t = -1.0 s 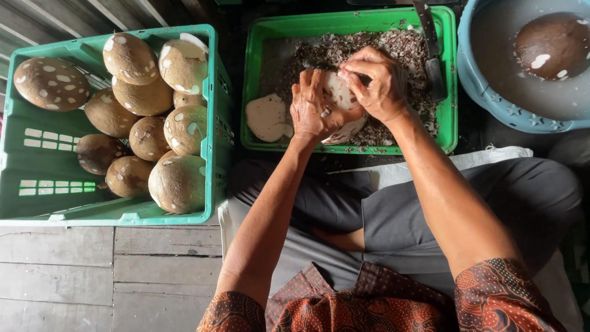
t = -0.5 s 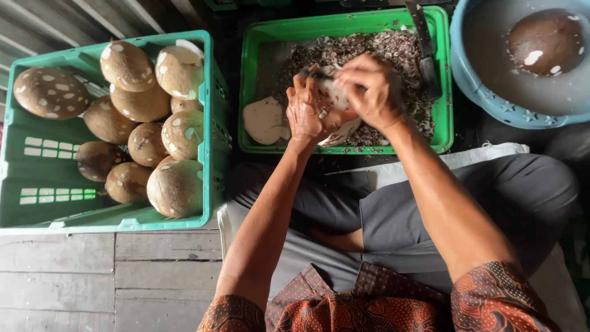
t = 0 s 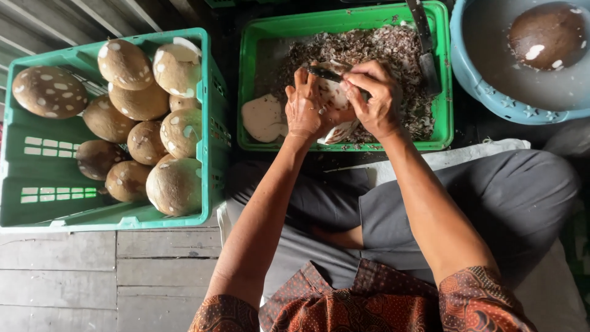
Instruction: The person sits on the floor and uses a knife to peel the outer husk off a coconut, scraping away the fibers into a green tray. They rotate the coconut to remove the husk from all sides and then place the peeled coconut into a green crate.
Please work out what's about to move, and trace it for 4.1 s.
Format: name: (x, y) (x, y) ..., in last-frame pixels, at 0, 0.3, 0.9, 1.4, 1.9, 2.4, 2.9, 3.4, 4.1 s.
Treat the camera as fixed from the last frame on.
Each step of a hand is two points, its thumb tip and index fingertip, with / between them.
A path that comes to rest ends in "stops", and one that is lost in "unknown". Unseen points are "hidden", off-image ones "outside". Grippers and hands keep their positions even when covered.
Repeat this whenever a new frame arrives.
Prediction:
small dark peeling knife: (334, 77) (329, 83) (368, 75) (363, 75) (367, 78) (363, 89) (363, 95) (362, 90) (313, 93)
left hand: (345, 118)/(319, 63) (339, 121)/(316, 61) (361, 119)/(305, 69) (335, 131)/(317, 52) (342, 135)/(312, 66) (331, 131)/(323, 57) (343, 131)/(301, 72) (350, 117)/(305, 57) (343, 114)/(307, 67)
right hand: (343, 83)/(342, 79) (339, 90)/(337, 92) (364, 82)/(365, 82) (358, 89)/(364, 80) (358, 90)/(364, 80) (352, 97)/(357, 89) (344, 103)/(350, 93) (348, 101)/(359, 91) (328, 94)/(327, 91)

